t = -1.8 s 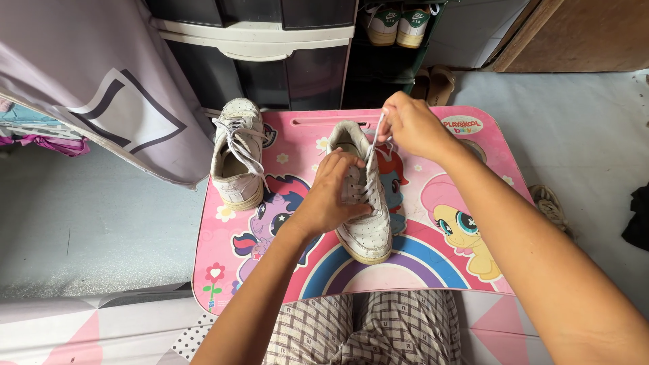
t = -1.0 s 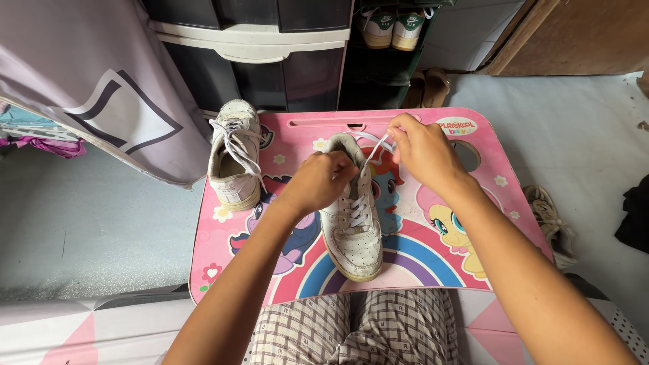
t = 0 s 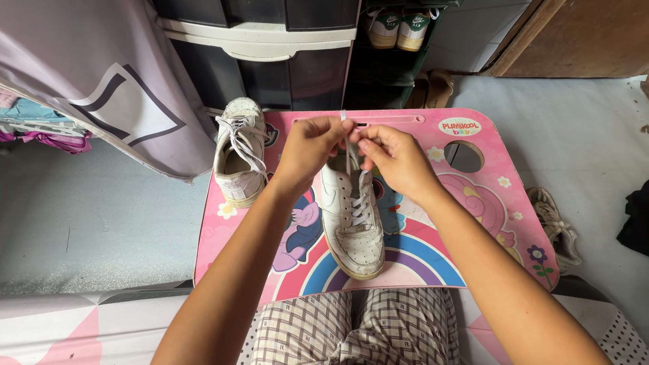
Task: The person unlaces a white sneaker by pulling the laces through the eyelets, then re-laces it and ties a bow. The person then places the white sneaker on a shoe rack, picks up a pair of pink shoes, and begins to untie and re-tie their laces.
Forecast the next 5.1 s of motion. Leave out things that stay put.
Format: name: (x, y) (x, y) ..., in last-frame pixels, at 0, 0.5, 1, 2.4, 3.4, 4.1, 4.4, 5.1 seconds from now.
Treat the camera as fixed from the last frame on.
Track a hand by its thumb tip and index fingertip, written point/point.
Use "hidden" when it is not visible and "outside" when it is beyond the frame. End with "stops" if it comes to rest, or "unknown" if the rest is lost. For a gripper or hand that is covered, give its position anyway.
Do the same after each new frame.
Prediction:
white shoelace: (354, 167) (358, 180) (361, 188) (357, 198) (362, 205) (357, 198) (366, 200) (371, 181)
left hand: (349, 121)/(354, 134) (388, 123)/(390, 154) (297, 165)/(296, 158) (214, 196)/(217, 178) (339, 197)/(338, 195) (337, 179)/(344, 166) (335, 177)/(343, 170) (346, 192)/(345, 168)
right hand: (363, 143)/(357, 141) (366, 160)/(362, 170) (420, 149)/(402, 165) (385, 168)/(382, 161) (357, 182)/(349, 176) (359, 177)/(353, 171) (377, 124)/(376, 120) (505, 23)/(499, 29)

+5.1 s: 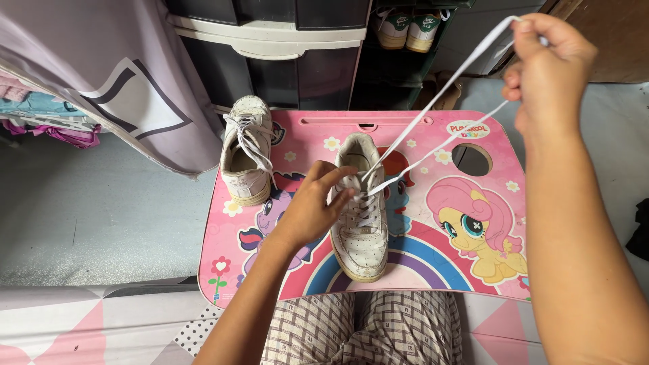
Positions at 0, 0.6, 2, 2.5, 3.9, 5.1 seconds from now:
white shoelace: (377, 182) (385, 196) (373, 201) (372, 201) (373, 194) (381, 195)
left hand: (353, 193)/(352, 169) (351, 192)/(344, 208) (348, 193)/(341, 191) (347, 207)/(356, 193) (361, 212)/(350, 187) (359, 211)/(344, 187)
right hand: (516, 24)/(510, 30) (446, 153)/(450, 148) (377, 191)/(367, 178) (374, 179)/(367, 173) (373, 138)/(375, 145) (425, 200)/(420, 193)

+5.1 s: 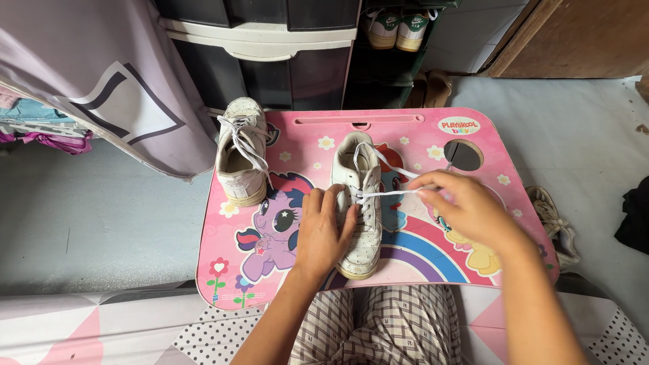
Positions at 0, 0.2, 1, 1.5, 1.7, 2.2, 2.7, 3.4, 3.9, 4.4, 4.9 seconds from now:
white shoelace: (377, 193) (381, 191) (391, 190) (385, 203) (379, 197) (373, 197) (369, 196) (366, 189) (369, 179) (371, 154) (373, 157)
left hand: (356, 209)/(341, 185) (356, 209)/(341, 186) (355, 210)/(344, 183) (357, 188)/(362, 174) (359, 188)/(366, 175) (361, 188)/(366, 178) (359, 173)/(363, 171) (337, 158)/(329, 146) (369, 224)/(357, 195) (364, 225)/(364, 199) (364, 225)/(364, 200)
right hand: (421, 196)/(416, 190) (463, 186)/(461, 180) outside/(639, 117) (454, 181)/(449, 170) (396, 197)/(395, 190) (384, 194)/(386, 187) (382, 174)/(375, 159) (364, 165)/(366, 173) (382, 111)/(372, 119) (423, 47)/(412, 53) (436, 33)/(426, 37)

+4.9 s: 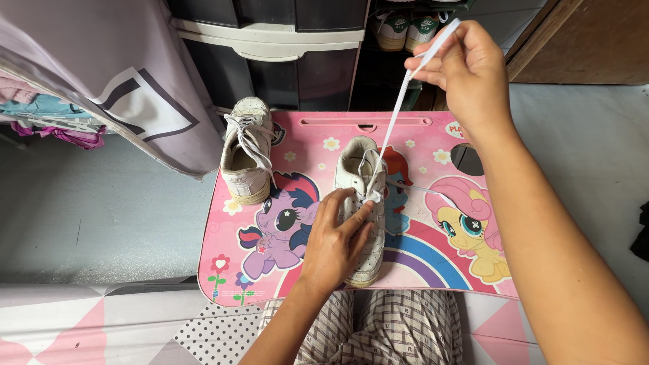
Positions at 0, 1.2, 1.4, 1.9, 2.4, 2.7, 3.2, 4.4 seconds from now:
white shoelace: (380, 159) (370, 195) (367, 195) (373, 195) (371, 178) (375, 179) (375, 170) (380, 181)
left hand: (369, 227)/(370, 202) (356, 207)/(357, 186) (354, 201)/(360, 182) (367, 207)/(368, 193) (375, 206)/(375, 193) (373, 207)/(373, 191) (374, 202)/(367, 195) (339, 197)/(348, 177)
right hand: (447, 36)/(437, 40) (374, 203)/(380, 200) (373, 200)/(377, 199) (383, 203)/(380, 205) (382, 168)/(372, 168) (382, 173)/(379, 172) (383, 155)/(381, 155) (410, 163)/(410, 159)

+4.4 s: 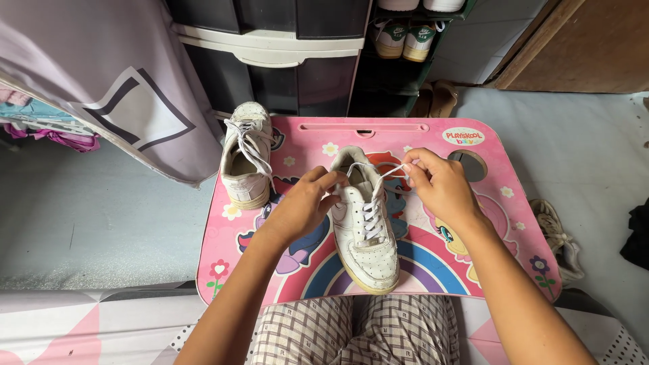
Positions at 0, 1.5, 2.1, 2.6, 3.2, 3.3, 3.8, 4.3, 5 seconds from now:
white shoelace: (378, 185) (374, 177) (367, 189) (368, 193) (368, 206) stops
left hand: (338, 200)/(347, 181) (387, 116)/(385, 153) (311, 129)/(300, 147) (92, 140)/(136, 168) (291, 207)/(298, 200) (314, 210)/(320, 204) (338, 208)/(340, 209) (345, 197)/(342, 195) (348, 190)/(344, 191)
right hand: (408, 167)/(408, 164) (393, 142)/(381, 150) (483, 113)/(463, 127) (626, 100)/(594, 114) (399, 171)/(393, 160) (376, 179)/(372, 169) (365, 188)/(361, 183) (365, 190)/(358, 185) (360, 186)/(358, 187)

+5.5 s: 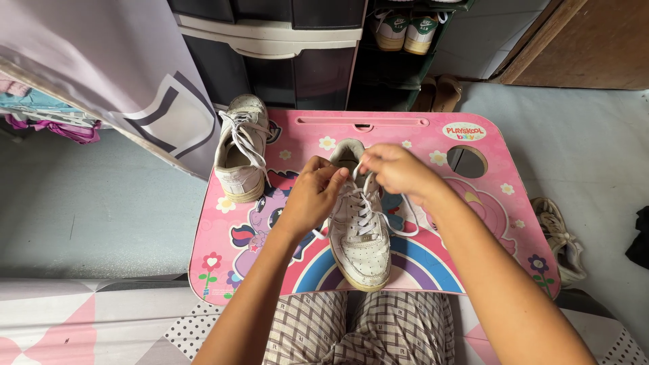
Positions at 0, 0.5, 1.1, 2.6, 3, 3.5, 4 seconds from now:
white shoelace: (365, 195) (364, 175) (368, 183) (371, 194) (372, 207) (370, 203) (371, 200)
left hand: (346, 171)/(343, 175) (345, 169)/(344, 175) (344, 191)/(346, 177) (332, 106)/(332, 97) (330, 153)/(327, 128) (367, 182)/(373, 178) (364, 184)/(372, 181)
right hand: (365, 156)/(361, 166) (473, 45)/(467, 55) (568, 46)/(558, 54) (502, 92)/(492, 82) (415, 172)/(407, 163) (387, 188)/(384, 174) (382, 186)/(390, 176)

